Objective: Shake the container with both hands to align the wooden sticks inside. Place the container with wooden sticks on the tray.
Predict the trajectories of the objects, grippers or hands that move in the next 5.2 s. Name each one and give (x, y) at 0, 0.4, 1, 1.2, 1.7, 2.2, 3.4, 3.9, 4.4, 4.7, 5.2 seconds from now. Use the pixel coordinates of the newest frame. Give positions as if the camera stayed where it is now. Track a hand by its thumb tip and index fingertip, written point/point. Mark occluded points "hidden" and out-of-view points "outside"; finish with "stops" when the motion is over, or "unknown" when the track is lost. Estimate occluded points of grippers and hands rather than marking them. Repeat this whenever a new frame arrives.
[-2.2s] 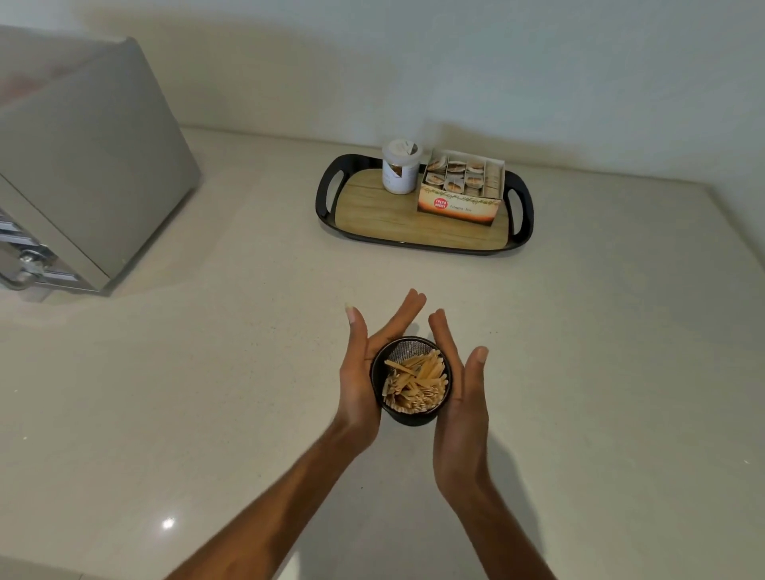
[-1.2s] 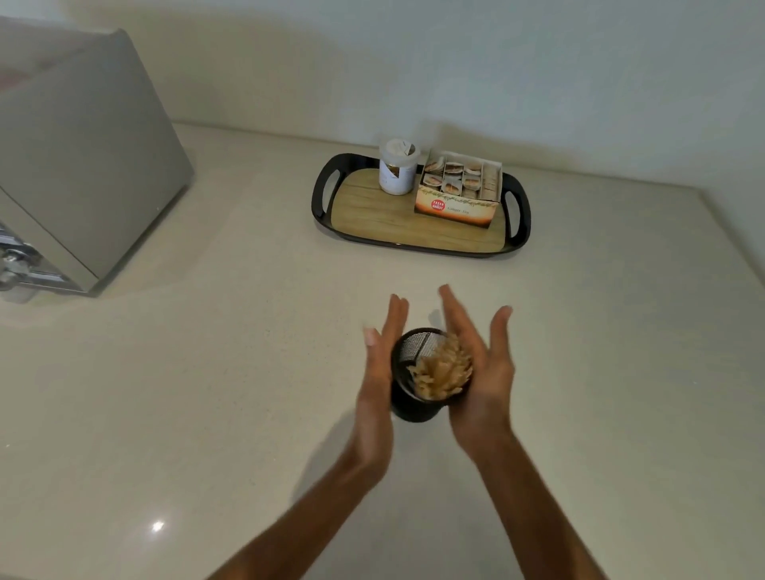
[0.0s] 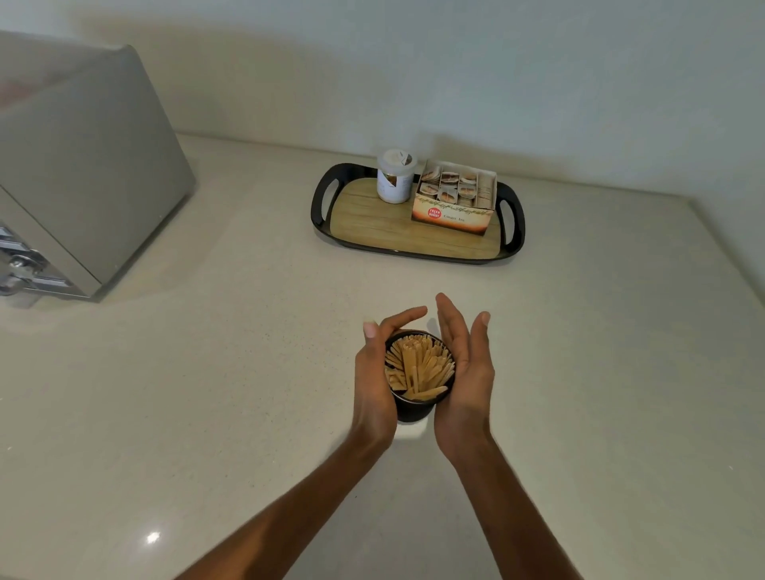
black mesh cup of wooden sticks: (417, 374) (399, 336) (396, 271) (391, 236) (373, 197) (372, 202) (367, 200) (355, 186) (354, 174) (354, 169) (355, 166)
left hand: (368, 325)/(414, 312) (340, 284)/(399, 275) (342, 240)/(377, 235) (353, 229)/(370, 216) (353, 204)/(353, 184) (354, 207)/(353, 187) (354, 261)/(346, 235) stops
right hand: (480, 315)/(446, 293) (431, 327)/(426, 300) (377, 294)/(413, 251) (375, 255)/(408, 220) (359, 216)/(382, 183) (363, 221)/(383, 191) (369, 248)/(374, 205) (358, 228)/(362, 185) (354, 211)/(359, 173) (353, 204)/(359, 169) (354, 199)/(360, 166)

